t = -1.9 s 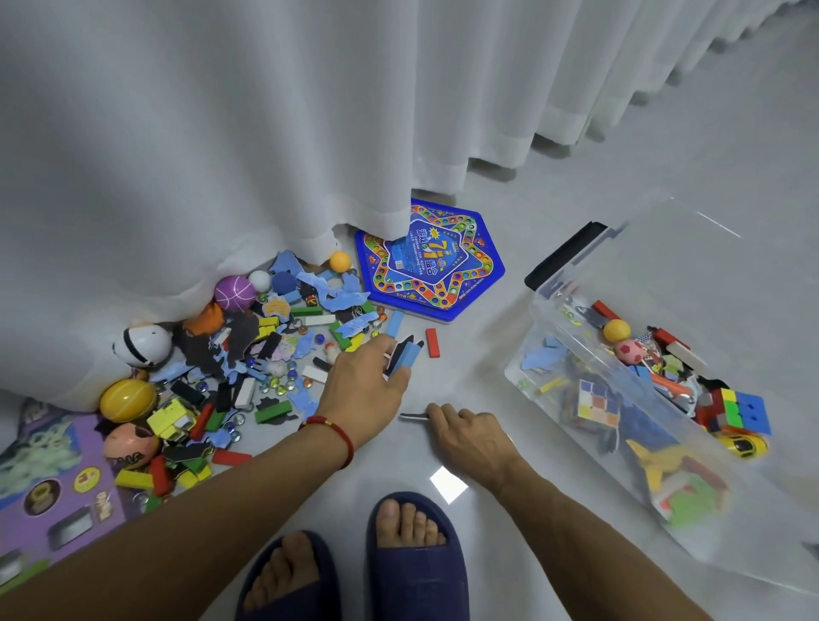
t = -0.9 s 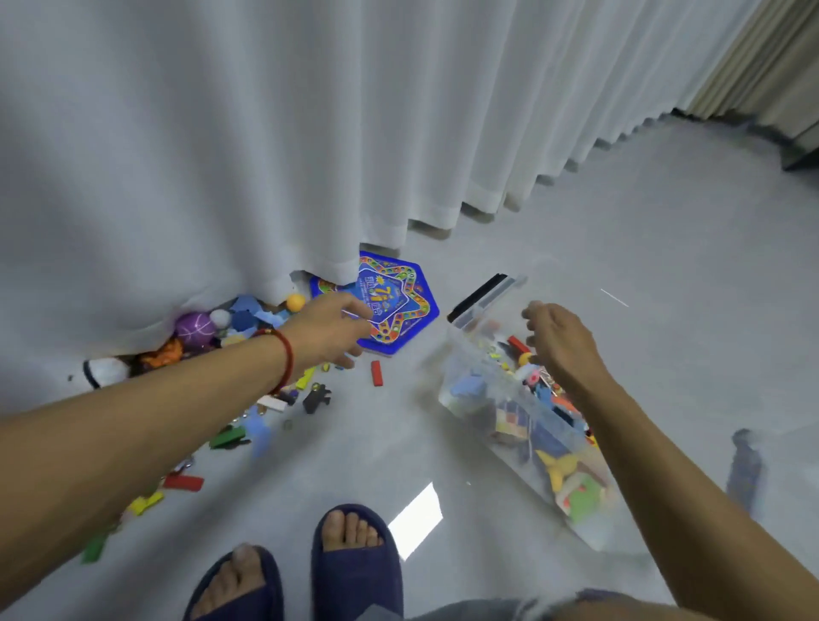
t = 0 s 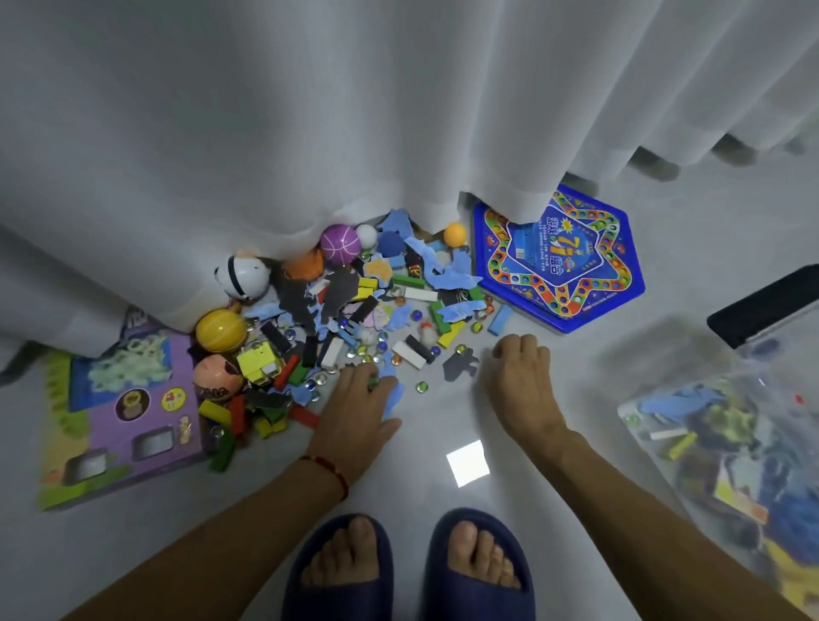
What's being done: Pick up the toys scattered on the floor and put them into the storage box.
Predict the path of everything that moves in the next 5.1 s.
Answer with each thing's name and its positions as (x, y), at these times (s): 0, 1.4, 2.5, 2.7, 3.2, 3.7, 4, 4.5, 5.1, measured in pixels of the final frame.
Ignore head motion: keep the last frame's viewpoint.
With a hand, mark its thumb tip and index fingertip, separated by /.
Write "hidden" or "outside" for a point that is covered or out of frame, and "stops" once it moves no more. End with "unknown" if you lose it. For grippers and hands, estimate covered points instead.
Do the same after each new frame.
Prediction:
red block: hidden hidden (668, 542) outside hidden hidden hidden hidden hidden
small dark grey animal cutout: (459, 364) (582, 456) (651, 506) outside hidden hidden hidden hidden hidden
long black animal cutout: hidden hidden (464, 412) outside hidden hidden hidden hidden hidden
yellow toy cube: (258, 362) (258, 362) (258, 362) (258, 362) (258, 362) (258, 362) (258, 362) (270, 349) (284, 332)
left hand: (394, 425)/(390, 386) (368, 418)/(385, 390) (401, 409)/(403, 412) (712, 478)/(721, 481) outside (376, 308)/(385, 291) (244, 329)/(256, 305) (228, 374)/(237, 337) (217, 351)/(204, 329)
right hand: (496, 365)/(495, 359) (569, 455)/(570, 446) (663, 516)/(643, 487) outside outside (525, 300)/(515, 317) (378, 341)/(379, 315) (255, 377)/(251, 344) (265, 308)/(275, 316)

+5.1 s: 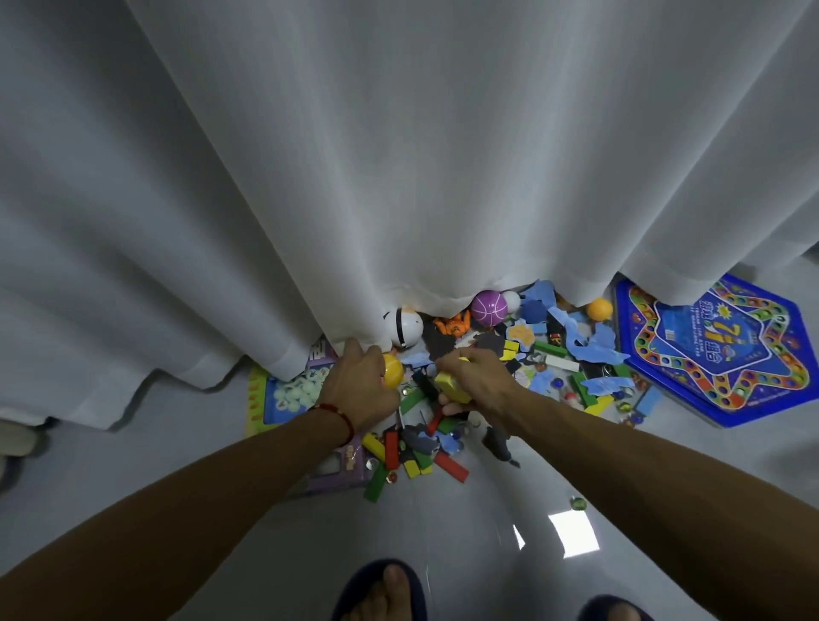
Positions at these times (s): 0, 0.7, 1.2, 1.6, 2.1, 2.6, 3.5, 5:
yellow toy cube: (452, 385) outside hidden hidden hidden hidden hidden hidden
yellow ball: (389, 371) (389, 371) (389, 371) (389, 371) (389, 375) (457, 371) hidden hidden
white ball with black stripe: (402, 327) (402, 327) (402, 327) (402, 327) (446, 335) (502, 345) outside outside
black and white blocks: (568, 422) (568, 422) (568, 422) (568, 422) (568, 422) (568, 422) hidden (500, 453)
left hand: (390, 392)/(380, 372) outside (664, 407)/(672, 393) (391, 391)/(387, 374) (389, 390)/(391, 350) (473, 374)/(455, 357) outside (516, 416)/(534, 432)
right hand: (437, 361)/(439, 369) outside outside (448, 366)/(452, 360) (408, 343)/(394, 309) (505, 375)/(497, 322) outside (512, 451)/(513, 429)

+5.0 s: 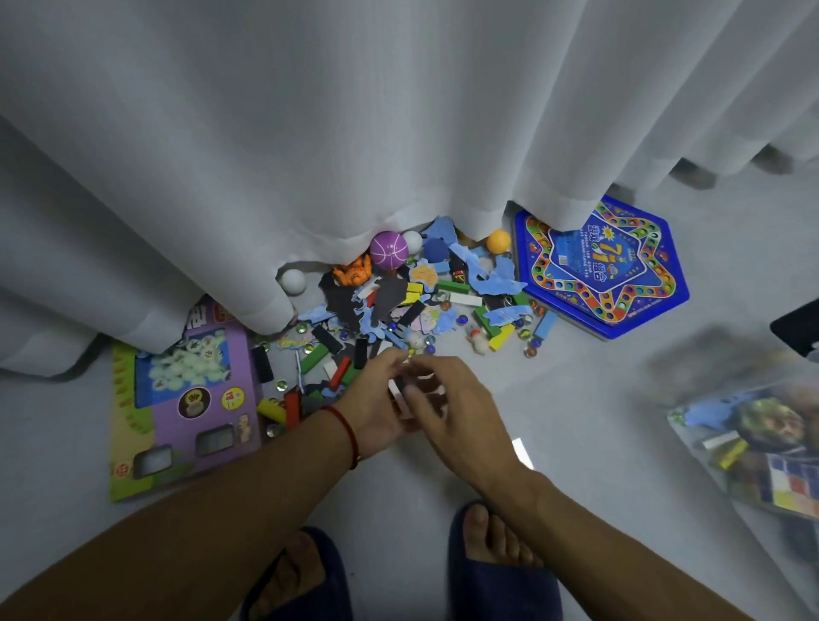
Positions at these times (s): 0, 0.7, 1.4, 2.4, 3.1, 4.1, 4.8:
black and white blocks: (402, 394) (405, 405) (702, 345) hidden hidden hidden hidden
purple ball: (388, 250) (388, 250) (388, 250) (388, 250) hidden hidden (477, 336)
large dark grey animal cutout: (389, 294) (389, 294) (389, 294) (389, 294) hidden (390, 287) (456, 268)
left hand: (414, 354)/(431, 367) (421, 381)/(427, 382) outside/(812, 346) (320, 321)/(318, 324) (294, 304)/(269, 264) (292, 336)/(295, 309) (366, 334)/(358, 318)
right hand: (410, 389)/(411, 367) (528, 347)/(534, 329) outside (483, 335)/(484, 334) (381, 264)/(374, 227) (355, 321)/(353, 294) (461, 312)/(450, 294)

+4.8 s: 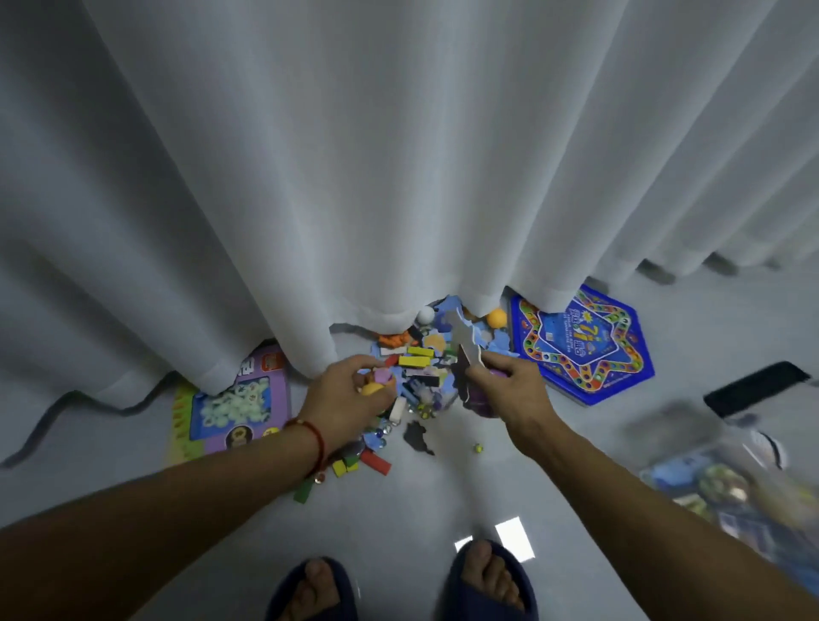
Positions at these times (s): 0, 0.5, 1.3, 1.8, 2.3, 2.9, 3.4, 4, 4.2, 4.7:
purple ball: (479, 394) outside hidden hidden hidden (706, 483) stops
large dark grey animal cutout: (465, 339) outside hidden hidden hidden hidden hidden hidden hidden hidden
orange ping-pong ball: (371, 389) (733, 376) (812, 448) stops
orange toy tiger: (395, 339) (395, 339) (395, 339) (395, 339) (388, 335) (459, 369) outside hidden hidden hidden
white ping-pong ball: hidden hidden hidden (337, 341) (366, 347) (406, 356) outside hidden hidden hidden
left hand: (397, 384)/(391, 372) outside (435, 388)/(440, 388) (347, 401)/(353, 370) (342, 354)/(343, 328) (425, 352)/(416, 358) outside (540, 366)/(546, 357) (406, 361)/(422, 345) (392, 330)/(405, 293)
right hand: (468, 373)/(459, 359) outside (570, 402)/(562, 397) (424, 381)/(427, 344) (386, 348)/(393, 318) (442, 378)/(456, 353) outside (731, 430)/(710, 432) (567, 382)/(559, 376) (489, 328)/(490, 282)

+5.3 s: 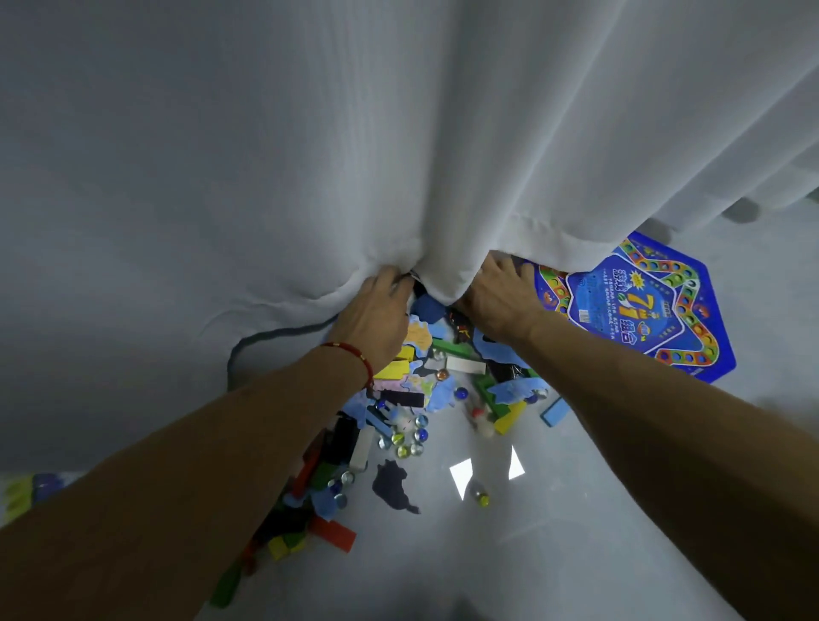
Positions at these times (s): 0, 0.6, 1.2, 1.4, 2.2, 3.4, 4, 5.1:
orange ping-pong ball: (503, 296) (494, 310) outside outside outside stops
white ping-pong ball: (409, 313) (421, 334) outside hidden hidden hidden hidden hidden
dark blue ball: (430, 307) (430, 307) (430, 307) (430, 307) (430, 307) hidden hidden outside
left hand: (392, 315)/(406, 285) (431, 340)/(425, 316) outside unknown
right hand: (451, 293)/(461, 259) (486, 328)/(490, 294) outside unknown

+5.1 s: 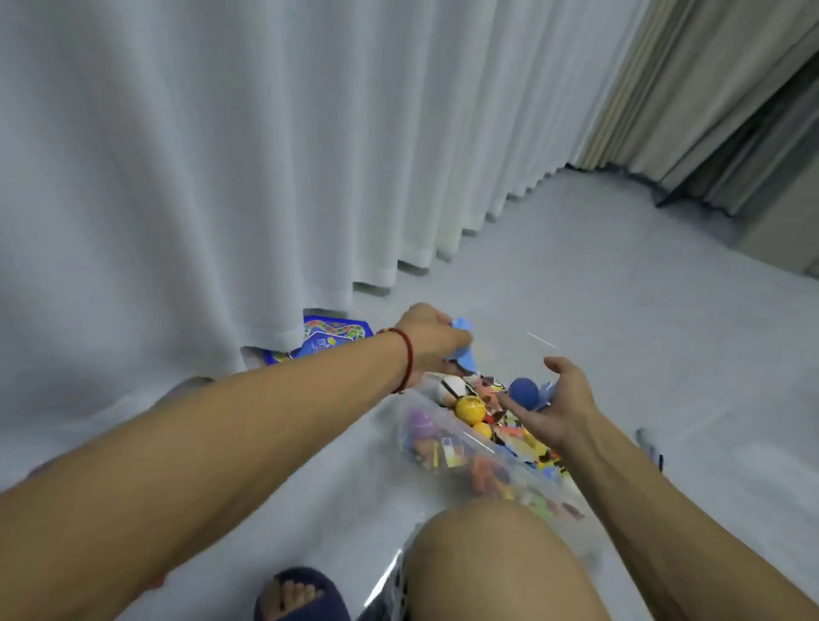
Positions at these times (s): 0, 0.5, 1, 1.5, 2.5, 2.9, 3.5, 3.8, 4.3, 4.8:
dark blue ball: (523, 393) (528, 406) (533, 417) (533, 417) (533, 417) (533, 417) (533, 417) hidden hidden hidden
light blue animal cutouts: hidden (269, 423) (269, 423) (268, 421) (266, 417) (251, 431) hidden hidden hidden hidden
small black animal cutout: hidden hidden hidden hidden hidden (138, 447) (475, 363) hidden hidden hidden
left hand: (467, 345)/(463, 342) (311, 359)/(320, 359) (173, 464)/(178, 439) (180, 492)/(185, 433) (146, 484)/(160, 473) (130, 456)/(133, 430) (458, 337)/(452, 330) (261, 383)/(266, 373) (13, 541)/(28, 515) (88, 527)/(76, 491)
right hand: (537, 359)/(526, 371) (453, 349)/(435, 357) (282, 449)/(274, 416) (260, 451)/(245, 421) (267, 425)/(262, 414) (256, 429)/(262, 413) (538, 362)/(542, 369) (425, 365)/(421, 375) (146, 493)/(139, 474) (140, 555)/(86, 491)

